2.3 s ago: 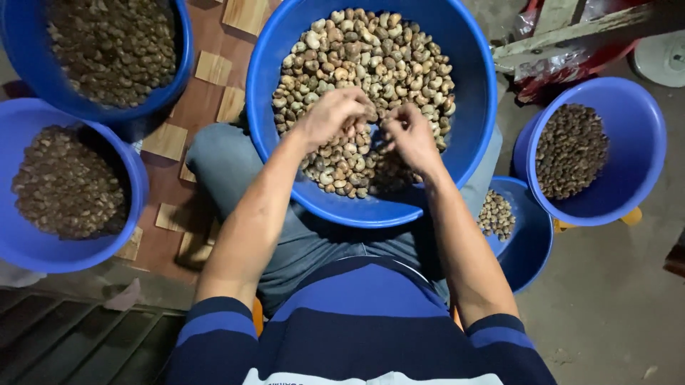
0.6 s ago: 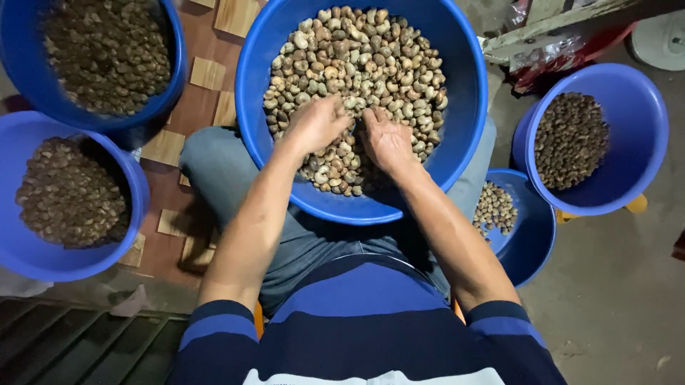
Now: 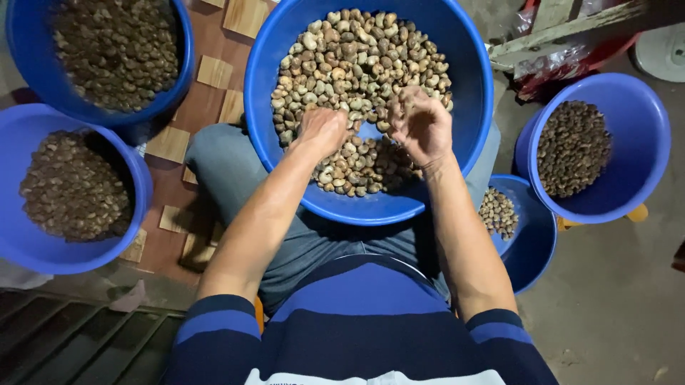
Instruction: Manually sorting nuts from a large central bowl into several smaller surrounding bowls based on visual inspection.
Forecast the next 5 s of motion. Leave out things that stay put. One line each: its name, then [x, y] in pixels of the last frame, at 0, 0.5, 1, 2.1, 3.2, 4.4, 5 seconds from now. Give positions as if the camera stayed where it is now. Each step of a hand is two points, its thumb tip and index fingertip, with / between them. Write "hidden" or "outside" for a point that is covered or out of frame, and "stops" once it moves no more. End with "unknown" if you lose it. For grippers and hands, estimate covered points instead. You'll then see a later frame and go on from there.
handful of cashew nuts: [412, 115] [398, 119] [385, 123] hidden hidden hidden [394, 116]
left hand: [344, 131]/[338, 128] [352, 100]/[355, 102] [363, 116]/[352, 126] [352, 134]/[340, 132] [359, 113]/[353, 117] [343, 142]/[337, 141] [361, 92]/[364, 98]
right hand: [413, 98]/[404, 100] [358, 141]/[363, 132] [381, 107]/[373, 107] [369, 146]/[379, 139] [369, 148]/[382, 141] [372, 133]/[372, 124] [401, 81]/[387, 91]

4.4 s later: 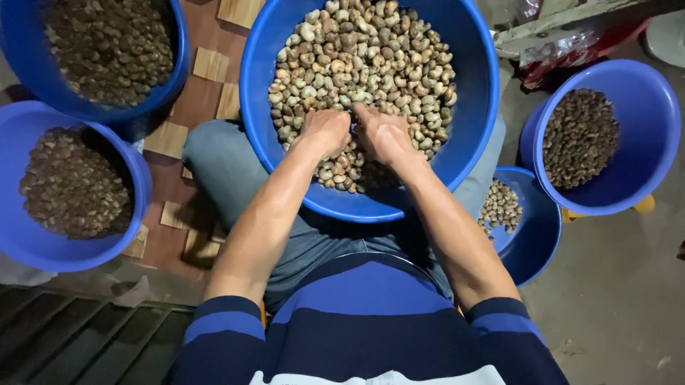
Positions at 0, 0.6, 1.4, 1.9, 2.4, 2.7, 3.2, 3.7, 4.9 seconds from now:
handful of cashew nuts: hidden [397, 113] hidden hidden hidden [376, 124] [368, 126] [450, 153] [519, 210]
left hand: [344, 138]/[338, 137] [362, 89]/[366, 95] [362, 118]/[362, 111] [354, 127]/[348, 125] [354, 130]/[351, 117] [364, 107]/[353, 102] [384, 114]/[391, 106] [353, 82]/[354, 80] [365, 161]/[371, 147]
right hand: [374, 128]/[375, 119] [404, 76]/[389, 87] [389, 108]/[393, 111] [381, 123]/[392, 123] [366, 117]/[376, 112] [377, 99]/[373, 106] [383, 89]/[361, 99] [464, 118]/[447, 118] [511, 208]/[517, 200]

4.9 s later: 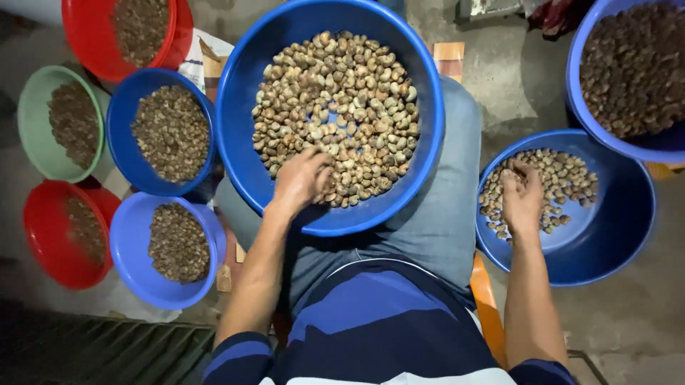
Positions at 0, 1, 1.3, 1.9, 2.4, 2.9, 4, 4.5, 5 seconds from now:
left hand: [333, 170]/[336, 155] [295, 146]/[289, 145] [271, 152]/[276, 146] [317, 163]/[314, 157] [290, 120]/[295, 133] [322, 147]/[324, 137] [298, 121]/[302, 128] [313, 137]/[311, 127] [272, 115]/[284, 128]
right hand: [507, 177]/[518, 167] [330, 181]/[338, 180] [333, 178]/[340, 168] [337, 147]/[346, 141] [350, 165]/[346, 146] [333, 145]/[337, 137] [320, 132]/[332, 134] [320, 115]/[327, 121] [331, 147]/[331, 136]

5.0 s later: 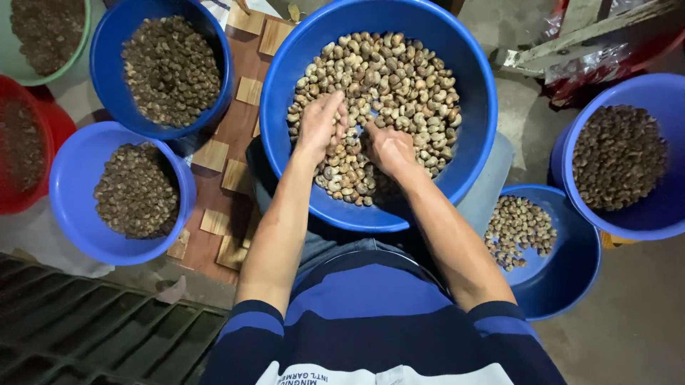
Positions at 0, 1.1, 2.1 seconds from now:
left hand: [340, 96]/[344, 113] [352, 105]/[355, 116] [363, 132]/[351, 129]
right hand: [370, 144]/[371, 132] [368, 149]/[361, 136] [405, 94]/[390, 100]

